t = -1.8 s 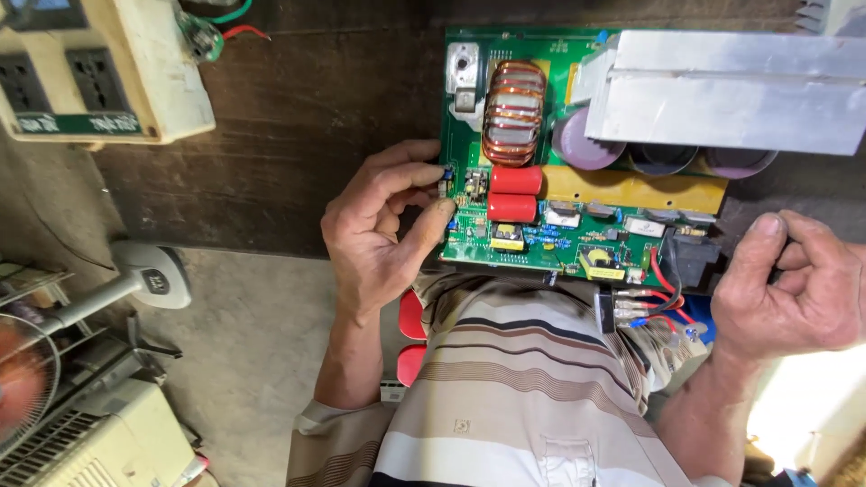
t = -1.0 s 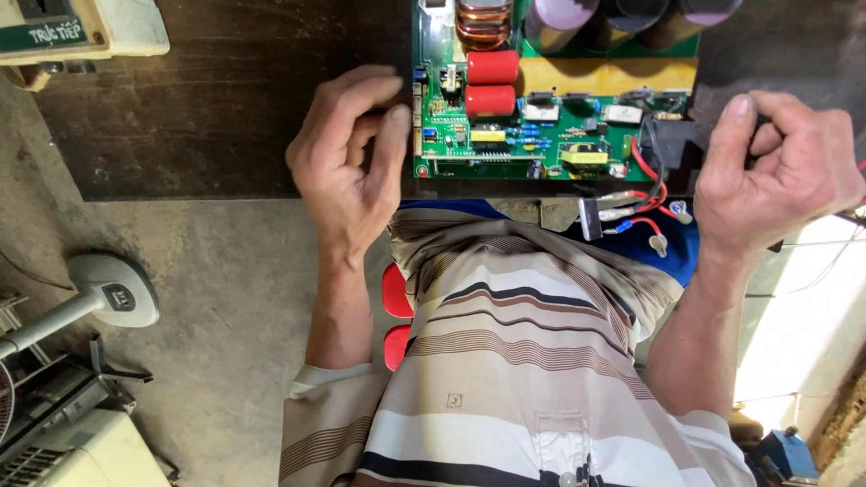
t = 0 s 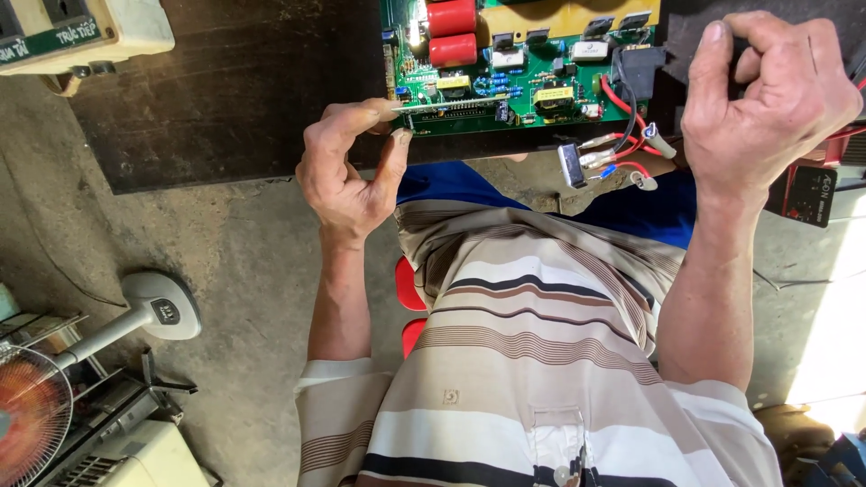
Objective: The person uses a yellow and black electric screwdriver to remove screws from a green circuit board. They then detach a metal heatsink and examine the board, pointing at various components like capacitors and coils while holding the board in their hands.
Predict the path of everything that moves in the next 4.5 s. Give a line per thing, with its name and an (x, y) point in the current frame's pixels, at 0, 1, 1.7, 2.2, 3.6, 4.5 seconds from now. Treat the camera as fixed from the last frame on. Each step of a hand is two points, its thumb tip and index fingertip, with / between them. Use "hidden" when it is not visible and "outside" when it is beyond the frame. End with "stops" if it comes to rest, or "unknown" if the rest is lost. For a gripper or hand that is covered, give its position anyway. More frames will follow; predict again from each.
left hand: (403, 133)/(374, 117) (366, 131)/(354, 115) (393, 137)/(362, 124) (389, 138)/(368, 133) (401, 137)/(394, 125) (427, 136)/(385, 122)

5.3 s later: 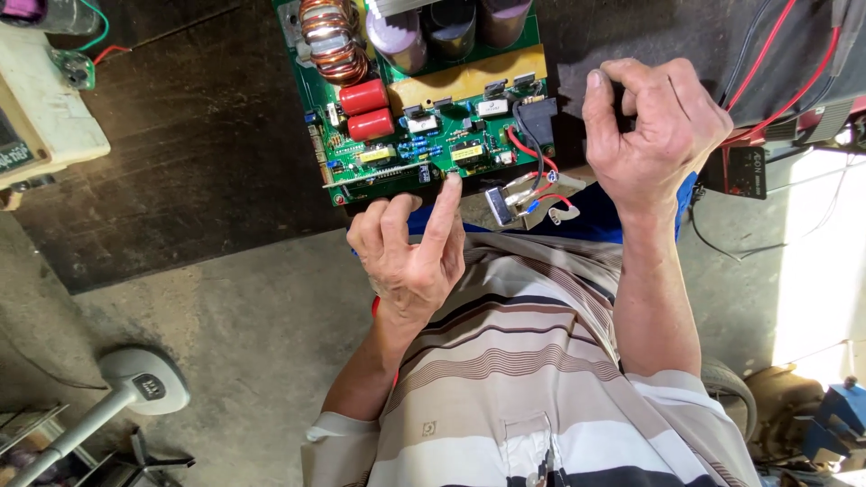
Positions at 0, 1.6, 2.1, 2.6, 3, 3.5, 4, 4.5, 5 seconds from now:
green circuit board with capacitors, coil and attached heatsink: (422, 78) (423, 50) (424, 58) (431, 61) (422, 56) (421, 90) (444, 71) (428, 67) (426, 59)
left hand: (444, 206)/(454, 181) (257, 101)/(260, 64) unknown
right hand: (601, 63)/(605, 72) (603, 56)/outside (602, 54)/outside (605, 25)/(631, 38) (647, 48)/(657, 12) (627, 71)/(657, 57) (708, 70)/(666, 96) (656, 129)/(686, 93) (653, 131)/(675, 104)

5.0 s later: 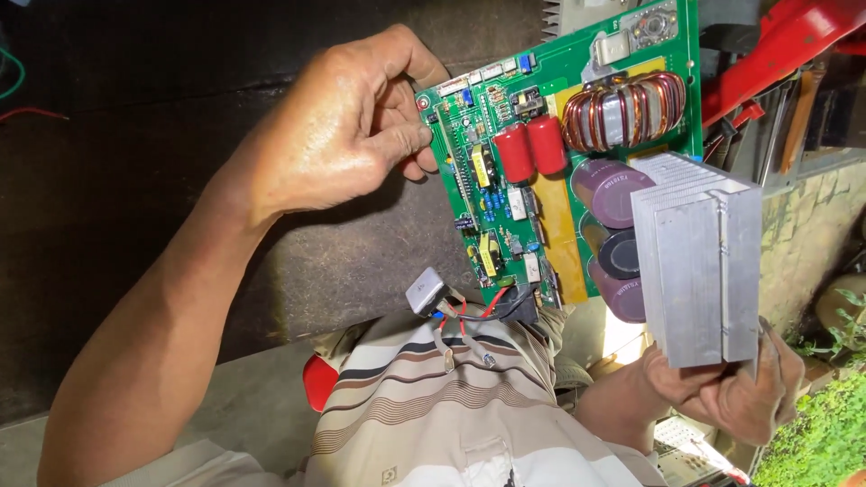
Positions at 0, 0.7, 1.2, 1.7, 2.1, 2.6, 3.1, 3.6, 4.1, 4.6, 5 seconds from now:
green circuit board with capacitors, coil and attached heatsink: (562, 169) (562, 163) (560, 163) (561, 165) (556, 167) (550, 157) (509, 163) (560, 176) (543, 184) (522, 178) (524, 187)
left hand: (437, 127)/(444, 109) (434, 129)/(442, 107) (431, 127)/(440, 108) (431, 125)/(439, 102) (435, 121)/(438, 105) (433, 119)/(437, 97) (389, 147)/(388, 117) (429, 167)/(424, 123) (390, 188)/(385, 149) (409, 145)/(384, 142) (416, 151)/(384, 145)
right hand: (725, 352)/(746, 324) (715, 324)/(732, 309) (719, 332)/(731, 309) (720, 363)/(744, 327) (714, 365)/(740, 338) (717, 328)/(718, 308) (675, 280)/(677, 260) (722, 319)/(749, 299) (711, 288)/(714, 258) (801, 209)/(813, 189) (687, 110)/(865, 72)

